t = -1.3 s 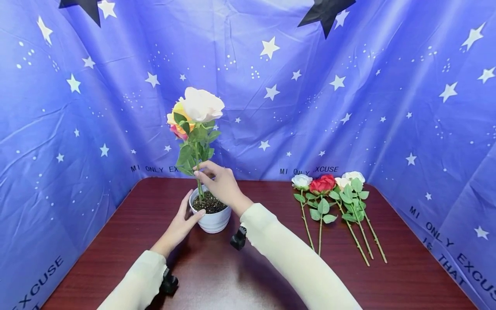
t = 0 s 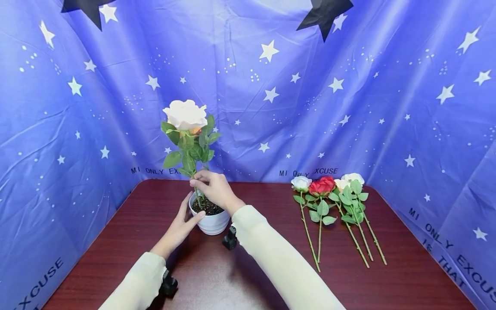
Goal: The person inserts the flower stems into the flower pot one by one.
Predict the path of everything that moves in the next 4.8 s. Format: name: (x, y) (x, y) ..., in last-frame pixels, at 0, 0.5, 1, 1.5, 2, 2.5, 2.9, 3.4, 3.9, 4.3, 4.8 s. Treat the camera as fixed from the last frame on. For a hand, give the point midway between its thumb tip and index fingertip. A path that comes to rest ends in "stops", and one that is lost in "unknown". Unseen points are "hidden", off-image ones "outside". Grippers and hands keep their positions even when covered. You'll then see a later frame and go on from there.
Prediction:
large pale pink rose: (190, 152) (184, 152) (193, 150) (180, 157) (187, 154) (189, 156) stops
right hand: (193, 183) (193, 183) (195, 183) (190, 187) (193, 185) (199, 189) (201, 188) (201, 190) (204, 192) (201, 192) (200, 189)

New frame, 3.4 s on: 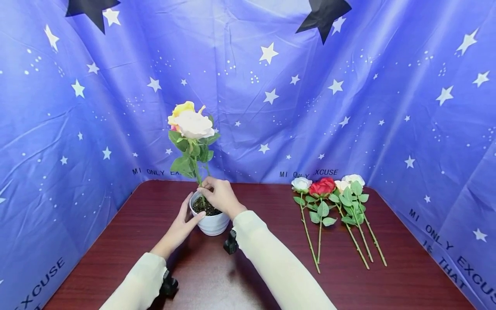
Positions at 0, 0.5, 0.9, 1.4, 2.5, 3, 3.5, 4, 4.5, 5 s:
right hand: (202, 190) (204, 193) (202, 192) (201, 189) (241, 193) (268, 194) (293, 204) (306, 216) (307, 223) (305, 226)

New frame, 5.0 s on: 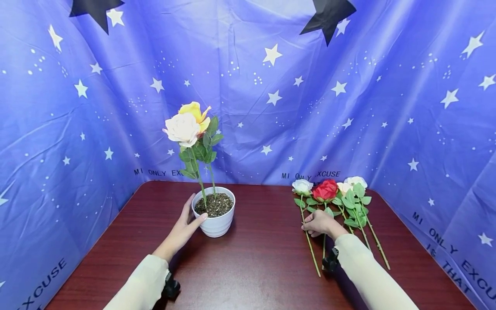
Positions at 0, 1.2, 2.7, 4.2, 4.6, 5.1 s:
small white rose: (302, 213) (297, 203) (284, 155) (237, 128) (229, 132) (222, 140)
right hand: (308, 228) (303, 222) (284, 184) (234, 158) (228, 160) (224, 165)

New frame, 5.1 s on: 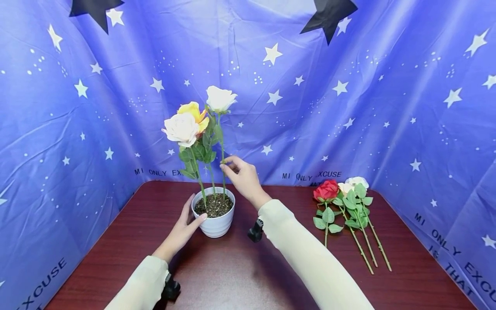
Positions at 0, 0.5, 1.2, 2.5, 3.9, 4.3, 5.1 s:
small white rose: (222, 140) (215, 145) (217, 147) (219, 149) (223, 152) (223, 151) (228, 149)
right hand: (223, 165) (219, 174) (221, 176) (221, 181) (224, 186) (223, 185) (226, 182)

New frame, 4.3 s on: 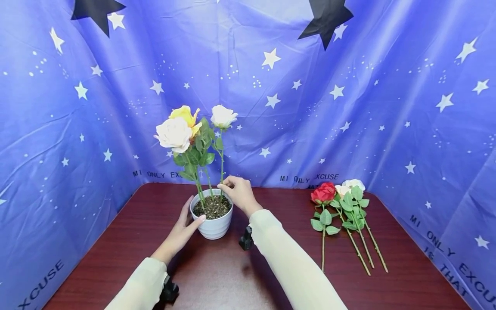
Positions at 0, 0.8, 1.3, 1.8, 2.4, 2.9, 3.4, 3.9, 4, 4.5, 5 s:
right hand: (222, 187) (224, 184) (230, 186) (242, 189) (263, 197) (286, 207) (312, 214) (328, 228) (330, 230) (332, 241) (326, 248)

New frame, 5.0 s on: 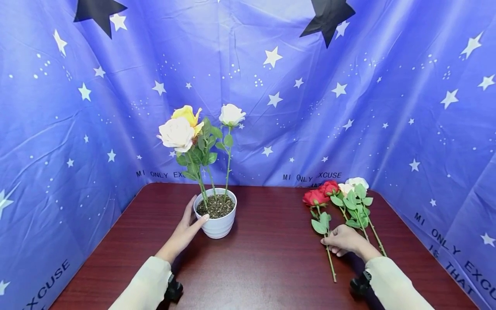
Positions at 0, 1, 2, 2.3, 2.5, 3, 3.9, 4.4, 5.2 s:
red rose: (322, 225) (306, 191) (283, 167) (272, 160) (263, 157) (243, 150) (222, 154) (214, 160) (210, 164)
right hand: (330, 247) (313, 218) (286, 196) (273, 191) (264, 189) (242, 180) (222, 179) (215, 182) (213, 186)

